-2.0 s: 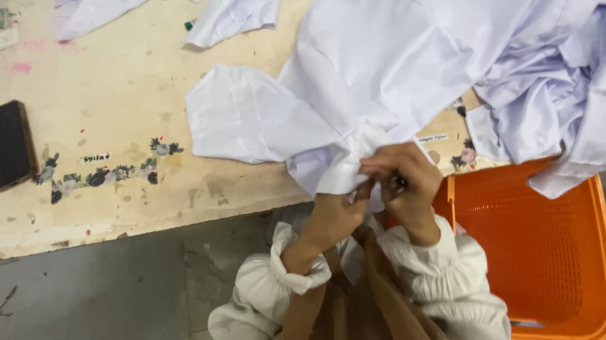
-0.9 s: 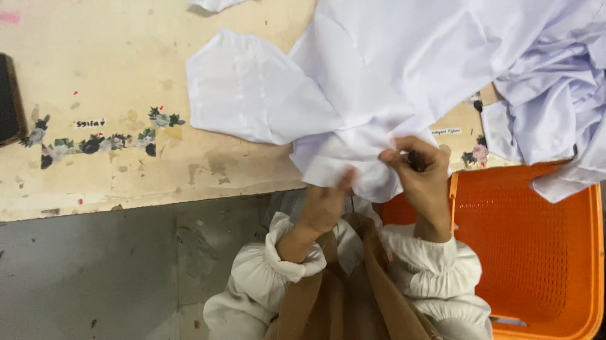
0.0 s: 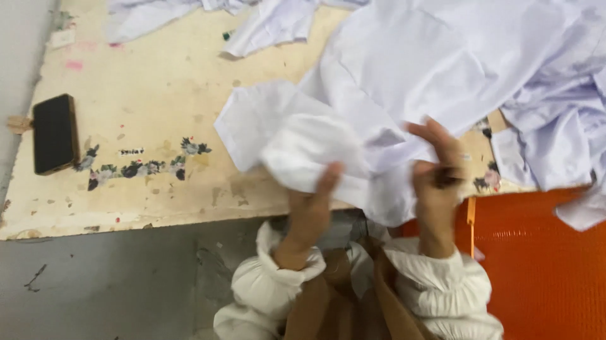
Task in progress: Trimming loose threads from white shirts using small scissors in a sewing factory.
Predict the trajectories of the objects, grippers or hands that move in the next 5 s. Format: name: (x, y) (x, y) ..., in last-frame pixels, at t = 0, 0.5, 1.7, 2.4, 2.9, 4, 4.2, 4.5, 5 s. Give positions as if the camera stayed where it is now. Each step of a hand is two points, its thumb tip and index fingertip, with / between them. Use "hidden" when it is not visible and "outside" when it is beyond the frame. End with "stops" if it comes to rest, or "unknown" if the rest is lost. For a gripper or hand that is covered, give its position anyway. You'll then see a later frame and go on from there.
white shirt: (388, 94) (400, 100) (392, 113) (387, 117) (384, 112) (397, 111) (401, 115) (399, 114) (398, 110)
small dark thread scissors: (447, 177) (404, 219) (445, 190) (437, 226) (438, 182) (451, 211) (421, 230) (473, 226) (450, 179)
left hand: (343, 167)/(316, 137) (336, 150)/(325, 151) (294, 169)/(297, 173) (304, 167)/(307, 189) (297, 180)/(305, 183) (360, 197)/(309, 161) (377, 215)/(318, 168) (380, 220)/(310, 184) (378, 200)/(306, 162)
right hand: (421, 159)/(428, 119) (366, 204)/(371, 201) (425, 164)/(420, 169) (413, 210)/(410, 201) (417, 160)/(421, 162) (427, 184)/(424, 165) (384, 193)/(398, 190) (449, 220)/(429, 227) (438, 161)/(424, 161)

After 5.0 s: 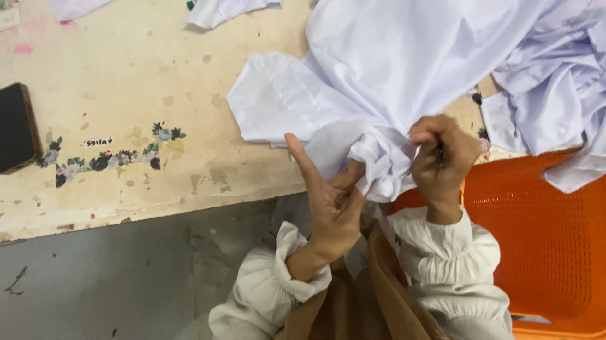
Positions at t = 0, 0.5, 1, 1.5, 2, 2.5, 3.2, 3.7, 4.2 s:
white shirt: (383, 80) (377, 75) (382, 79) (388, 77) (397, 70) (397, 62) (401, 70) (422, 39) (419, 4)
small dark thread scissors: (440, 154) (558, 95) (429, 194) (445, 189) (446, 185) (496, 148) (513, 151) (487, 72) outside
left hand: (365, 180)/(287, 144) (340, 192)/(248, 174) (372, 194)/(295, 167) (373, 184)/(291, 150) (379, 188)/(305, 153) (370, 177)/(290, 149) (393, 146)/(380, 143) (376, 61)/(393, 64) (365, 3)/outside
right hand: (428, 135)/(413, 135) (559, 62)/(546, 77) (390, 175)/(392, 163) (395, 198)/(413, 158) (417, 171)/(408, 179) (482, 120)/(483, 118) (490, 132)/(472, 159) (456, 45)/(446, 71) outside

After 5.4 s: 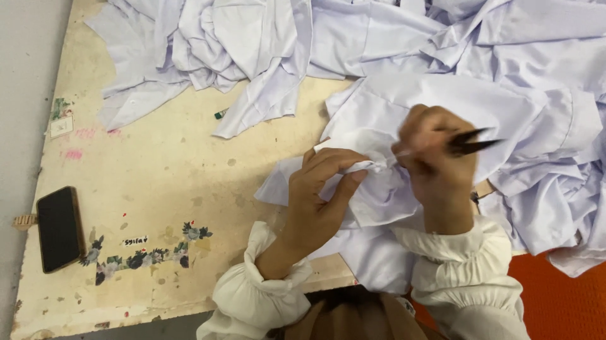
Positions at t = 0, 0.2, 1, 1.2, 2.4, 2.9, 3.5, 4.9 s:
white shirt: (407, 156) (400, 155) (392, 146) (392, 147) (427, 172) (428, 171) (428, 166) (410, 193)
small dark thread scissors: (464, 144) (452, 169) (390, 172) (418, 177) (434, 229) (446, 232) (449, 201) (489, 244)
left hand: (363, 171)/(368, 165) (360, 176)/(366, 172) (344, 177)/(350, 172) (349, 178)/(359, 174) (382, 233)/(400, 236) (387, 231)/(397, 238) (398, 236)/(393, 248) (360, 242)/(362, 255)
right hand: (412, 138)/(412, 148) (438, 200)/(426, 153) (384, 169)/(391, 164) (387, 198)/(398, 147) (413, 234)/(422, 219) (431, 233)/(426, 230) (417, 198)/(412, 198) (457, 225)/(449, 231)

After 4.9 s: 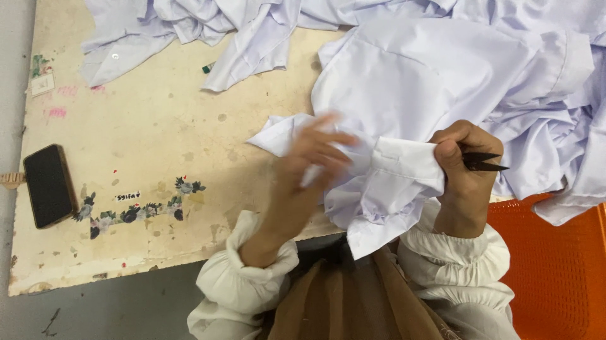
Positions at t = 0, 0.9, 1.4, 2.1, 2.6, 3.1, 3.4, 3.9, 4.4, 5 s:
small dark thread scissors: (473, 161) (413, 178) (409, 189) (420, 211) (468, 143) (485, 148) (454, 154) (438, 193) (412, 187) (417, 198)
left hand: (347, 164)/(349, 174) (355, 185)/(369, 187) (361, 180)/(371, 179) (344, 159)/(347, 164) (304, 144)/(275, 129) (347, 169)/(354, 149) (318, 162)/(340, 147) (331, 180)/(338, 152) (335, 185)/(348, 160) (362, 205)/(358, 176)
right hand: (443, 142)/(435, 156) (410, 184)/(401, 155) (396, 189)/(394, 179) (385, 212)/(382, 206) (438, 124)/(430, 142) (485, 123)/(455, 123) (449, 132)/(424, 136) (388, 165)/(400, 169) (393, 194)/(405, 175) (383, 174)/(374, 182)

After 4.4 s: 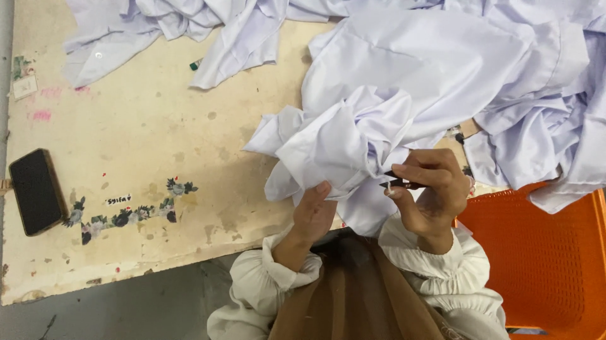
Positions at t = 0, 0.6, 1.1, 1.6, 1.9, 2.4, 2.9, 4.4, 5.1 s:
small dark thread scissors: (405, 180) (410, 192) (414, 183) (405, 183) (425, 195) (412, 180) (397, 182) (422, 238) (453, 154)
left hand: (328, 180)/(340, 154) (356, 199)/(351, 170) (347, 186)/(352, 166) (341, 196)/(362, 190) (331, 216)/(338, 199) (334, 211)/(348, 198) (339, 194)/(356, 173) (329, 201)/(336, 199) (327, 159)/(343, 158)
right hand: (386, 188)/(398, 168) (375, 168)/(366, 176) (393, 186)/(412, 176) (386, 186)/(398, 179) (401, 162)/(388, 176) (395, 179)/(402, 181) (378, 177)/(385, 181) (387, 243)/(383, 231) (431, 135)/(450, 107)

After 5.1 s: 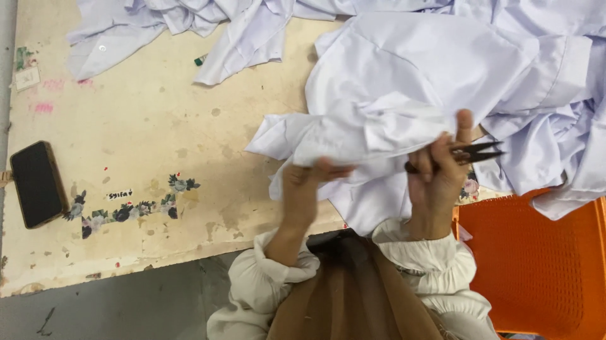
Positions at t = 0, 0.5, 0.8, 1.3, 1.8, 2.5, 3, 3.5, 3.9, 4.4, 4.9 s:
white shirt: (390, 111) (386, 112) (389, 116) (393, 117) (386, 124) (385, 114) (394, 113) (395, 110) (395, 106) (390, 113) (392, 111)
small dark thread scissors: (462, 155) (413, 146) (414, 149) (440, 171) (423, 168) (404, 211) (396, 204) (396, 200) (380, 217) (393, 225) (422, 195)
left hand: (334, 158)/(351, 156) (285, 164)/(292, 150) (270, 162)/(280, 149) (285, 174)/(275, 184) (302, 167)/(313, 184) (328, 179)/(340, 184) (347, 189)/(341, 185) (342, 193)/(336, 185) (345, 199)/(359, 192) (350, 212)/(348, 213) (362, 219)/(388, 193)
right hand: (441, 136)/(461, 108) (403, 138)/(385, 122) (414, 150)/(374, 129) (394, 186)/(414, 185) (408, 140)/(397, 143) (386, 191)/(377, 186) (364, 184)/(365, 178) (358, 196)/(357, 193) (352, 206)/(348, 201) (358, 215)/(353, 215) (395, 177)/(402, 180)

